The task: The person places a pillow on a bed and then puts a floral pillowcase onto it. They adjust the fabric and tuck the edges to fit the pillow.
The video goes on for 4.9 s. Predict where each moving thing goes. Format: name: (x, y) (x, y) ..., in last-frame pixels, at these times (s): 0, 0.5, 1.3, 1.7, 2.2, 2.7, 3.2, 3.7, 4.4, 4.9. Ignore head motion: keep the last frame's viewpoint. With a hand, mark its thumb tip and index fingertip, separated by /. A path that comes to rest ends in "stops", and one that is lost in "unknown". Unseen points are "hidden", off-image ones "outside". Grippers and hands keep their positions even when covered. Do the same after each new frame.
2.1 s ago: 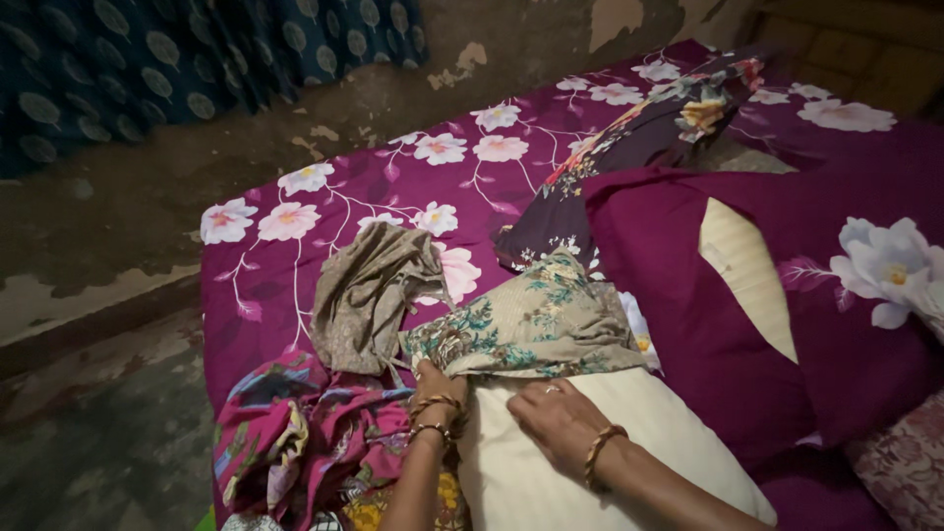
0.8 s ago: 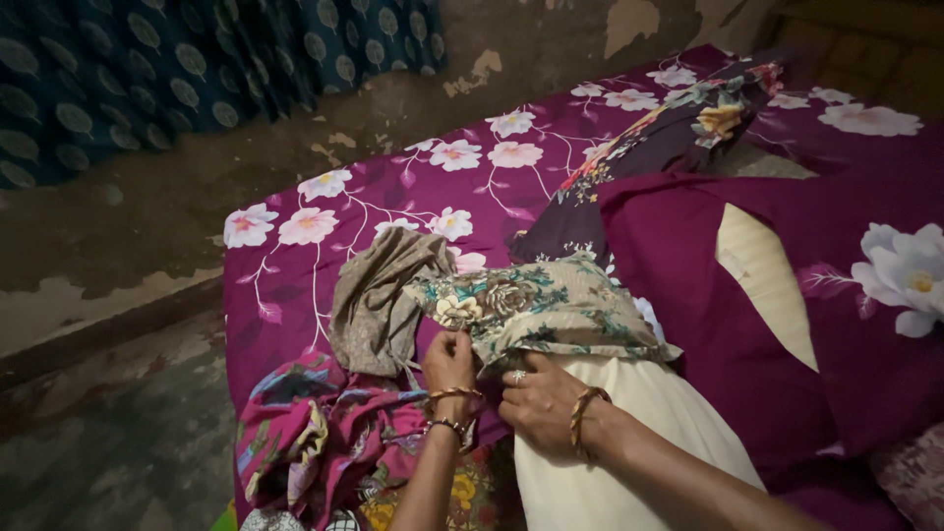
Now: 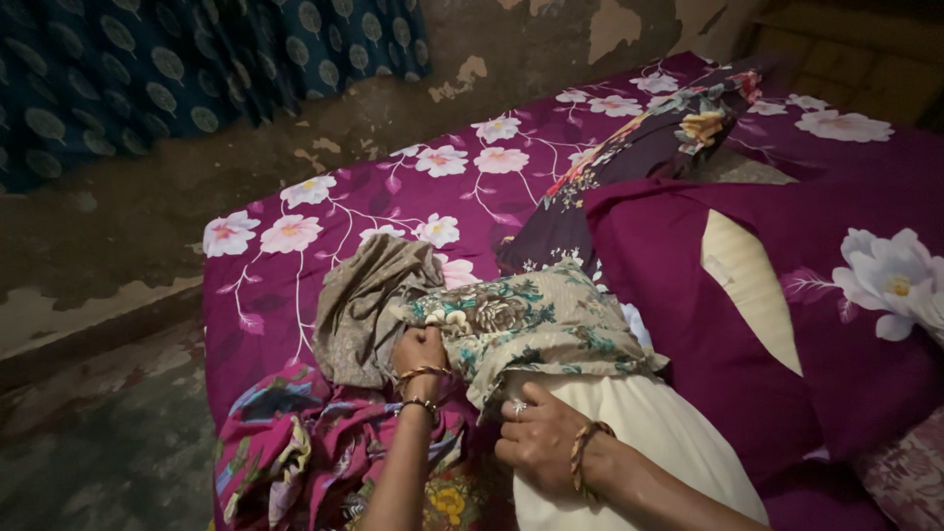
cream pillow: (627, 450) (626, 450) (625, 454) (625, 461) (606, 476) (603, 482) (604, 477) (602, 479) (597, 470) (609, 455)
beige pillowcase with teal floral print: (528, 326) (536, 332) (540, 334) (537, 341) (537, 346) (526, 342) (525, 344) (531, 347) (531, 341) (523, 323)
left hand: (430, 324)/(428, 337) (483, 342)/(482, 336) (456, 344)/(454, 337) (435, 333)/(429, 330) (483, 339)/(479, 332) (548, 360)/(545, 359) (535, 373)/(531, 375) (537, 343)/(514, 324) (513, 341)/(518, 307) (517, 328)/(519, 323)
right hand: (515, 460)/(523, 460) (511, 465)/(516, 464) (510, 463)/(519, 464) (508, 475)/(510, 468) (626, 379)/(616, 375) (605, 393)/(589, 369) (607, 402)/(601, 391) (585, 406)/(583, 350) (610, 390)/(608, 345) (624, 354)/(624, 346)

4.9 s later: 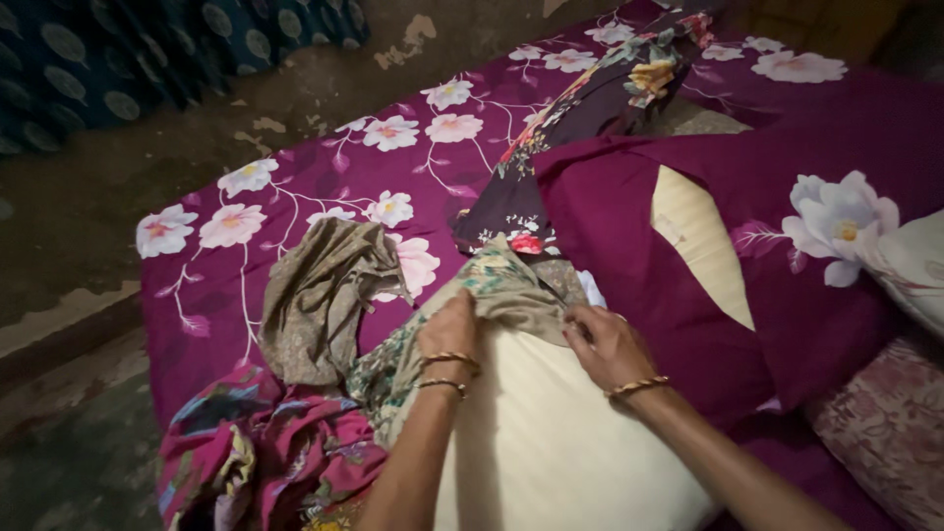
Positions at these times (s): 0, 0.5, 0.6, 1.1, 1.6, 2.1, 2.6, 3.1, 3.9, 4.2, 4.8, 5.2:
cream pillow: (561, 435) (561, 439) (558, 439) (542, 448) (534, 442) (528, 432) (538, 445) (545, 451) (549, 435) (554, 436) (537, 441) (540, 444)
beige pillowcase with teal floral print: (472, 307) (464, 311) (453, 306) (433, 302) (424, 298) (418, 294) (434, 313) (437, 310) (486, 327) (482, 328) (476, 325) (477, 334)
left hand: (465, 313)/(468, 307) (522, 339)/(513, 296) (534, 324)/(525, 282) (488, 304)/(493, 276) (441, 280)/(442, 263) (450, 292)/(456, 275) (507, 315)/(498, 290) (480, 281)/(476, 267) (456, 343)/(441, 340) (435, 389)/(424, 369) (412, 381)/(404, 365) (414, 390)/(402, 375)
right hand: (571, 332)/(571, 323) (544, 369)/(557, 331) (536, 369)/(553, 338) (505, 405)/(497, 356) (495, 412)/(485, 356) (490, 367)/(519, 298) (502, 362)/(523, 337) (492, 383)/(510, 373) (567, 340)/(581, 321) (564, 339)/(562, 320) (490, 402)/(483, 398) (516, 418)/(493, 370)

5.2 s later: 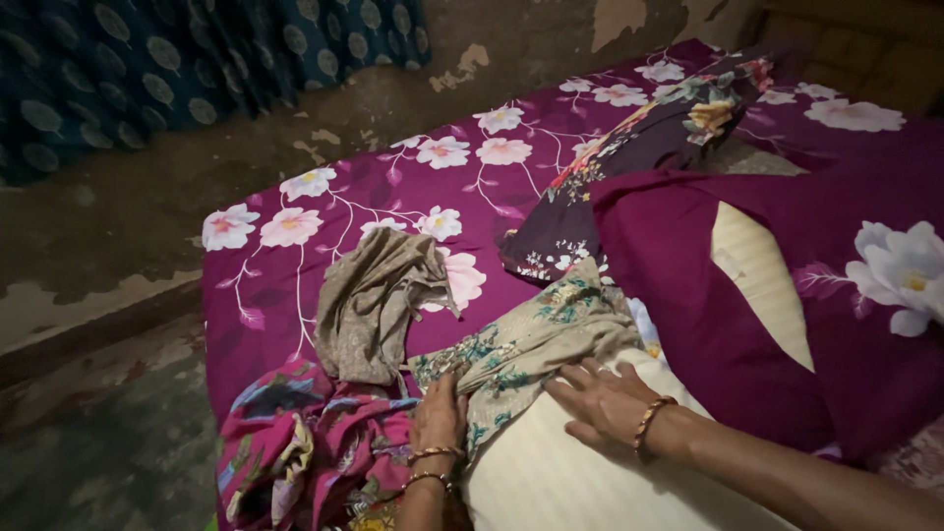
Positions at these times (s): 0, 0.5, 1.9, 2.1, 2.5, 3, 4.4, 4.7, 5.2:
cream pillow: (597, 460) (604, 456) (619, 435) (623, 433) (623, 432) (629, 436) (657, 430) (654, 422) (634, 412)
beige pillowcase with teal floral print: (528, 348) (528, 344) (534, 334) (536, 333) (535, 329) (540, 309) (552, 304) (546, 305) (540, 311)
left hand: (463, 396)/(452, 381) (460, 407)/(450, 390) (487, 364)/(470, 366) (496, 362)/(483, 363) (491, 354)/(487, 350) (505, 389)/(483, 322) (517, 381)/(501, 311) (488, 355)/(493, 303) (462, 343)/(463, 303)
right hand: (574, 432)/(551, 383) (574, 435)/(553, 387) (512, 469)/(490, 456) (531, 486)/(494, 478) (518, 485)/(507, 465) (535, 420)/(531, 411) (551, 411)/(558, 410) (553, 416)/(555, 416) (547, 454)/(558, 441)

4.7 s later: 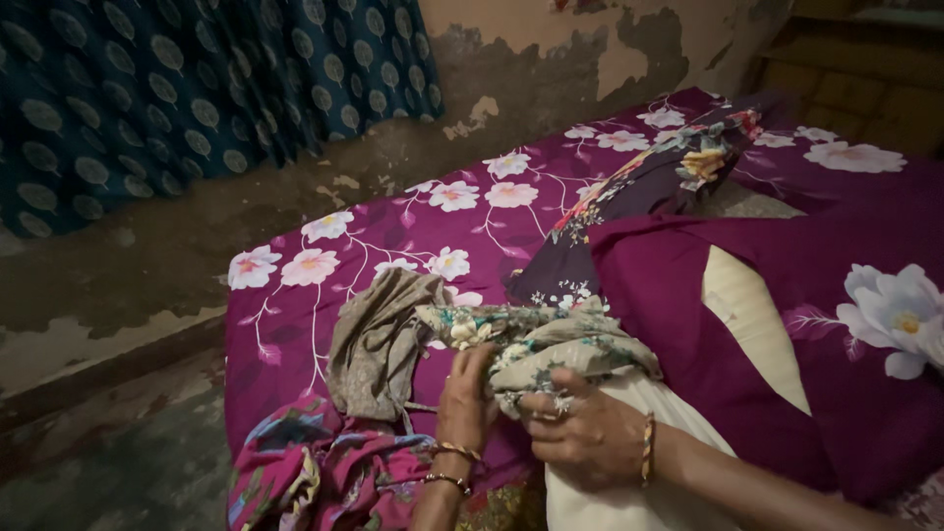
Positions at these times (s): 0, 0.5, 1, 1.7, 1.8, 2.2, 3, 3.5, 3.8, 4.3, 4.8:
cream pillow: (646, 460) (627, 450) (608, 452) (598, 463) (592, 462) (581, 462) (582, 465) (588, 460) (590, 462) (574, 458) (562, 452)
beige pillowcase with teal floral print: (543, 342) (541, 348) (533, 356) (534, 367) (529, 366) (527, 369) (535, 376) (527, 376) (518, 377) (511, 361) (500, 355)
left hand: (489, 391)/(493, 340) (465, 379)/(465, 339) (464, 388)/(440, 332) (528, 425)/(512, 384) (522, 412)/(505, 375) (514, 401)/(500, 386) (467, 381)/(463, 388) (503, 406)/(490, 377) (528, 384)/(529, 357) (573, 379)/(548, 333) (545, 356)/(552, 336)
right hand: (548, 452)/(550, 452) (542, 491)/(553, 478) (528, 505)/(519, 488) (603, 424)/(588, 402) (589, 422)/(572, 397) (540, 442)/(574, 411) (552, 487)/(563, 487) (581, 426)/(600, 429) (620, 409)/(626, 397) (589, 400)/(590, 375) (570, 395)/(566, 366)

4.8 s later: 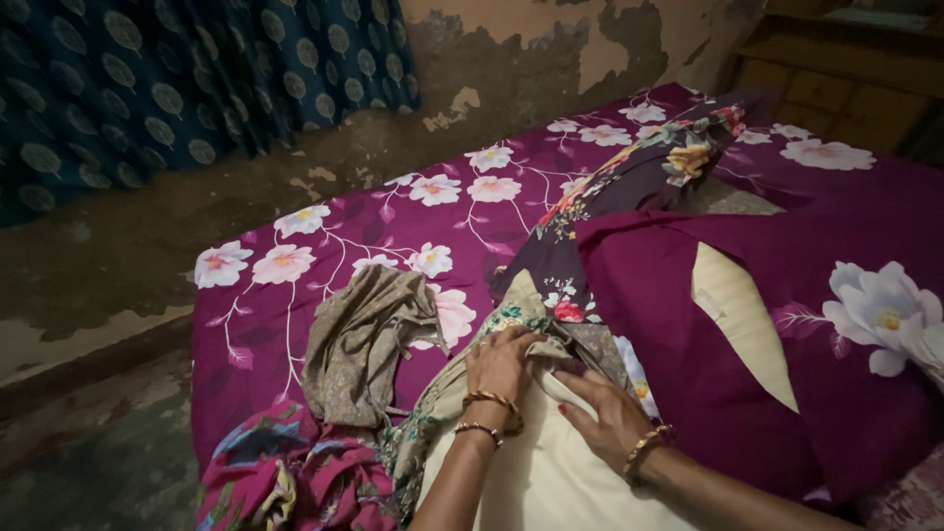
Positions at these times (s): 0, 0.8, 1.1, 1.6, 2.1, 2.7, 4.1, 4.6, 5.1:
cream pillow: (553, 465) (538, 473) (537, 468) (534, 464) (579, 461) (577, 466) (615, 453) (624, 450) (627, 449)
beige pillowcase with teal floral print: (487, 361) (479, 365) (474, 362) (458, 361) (513, 363) (505, 377) (511, 338) (522, 336) (528, 332)
left hand: (533, 362)/(540, 340) (531, 351)/(539, 334) (504, 335)/(511, 319) (481, 327)/(482, 306) (472, 418)/(474, 380) (449, 479)/(416, 448) (458, 364)/(453, 321) (453, 357)/(445, 318) (458, 361)/(457, 317)
right hand: (561, 404)/(556, 373) (552, 437)/(541, 412) (548, 444)/(531, 413) (542, 451)/(528, 425) (625, 405)/(619, 400) (581, 413)/(570, 389) (521, 418)/(542, 418) (532, 421)/(551, 426) (546, 436)/(562, 433)

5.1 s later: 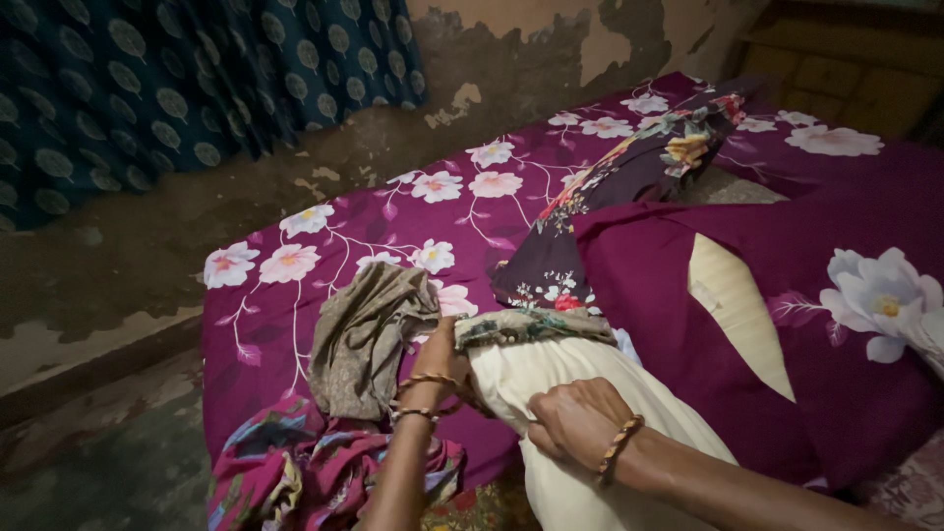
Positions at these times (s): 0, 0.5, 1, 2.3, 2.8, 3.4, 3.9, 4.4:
cream pillow: (617, 438) (619, 442) (603, 447) (566, 442) (551, 470) (550, 488) (541, 486) (541, 482)
beige pillowcase with teal floral print: (524, 326) (523, 333) (518, 343) (505, 356) (488, 365) (487, 376) (518, 365) (509, 356)
left hand: (455, 355)/(454, 313) (444, 363)/(447, 333) (445, 366)/(446, 341) (470, 393)/(475, 370) (521, 329)/(506, 322) (518, 324)/(510, 317) (523, 339)/(520, 334) (507, 313)/(506, 310)
right hand: (537, 426)/(554, 423) (544, 449)/(556, 450) (516, 488)/(541, 471) (563, 378)/(589, 363) (557, 403)/(557, 379) (557, 425)/(554, 401) (553, 436)/(557, 420) (557, 421)/(554, 403)

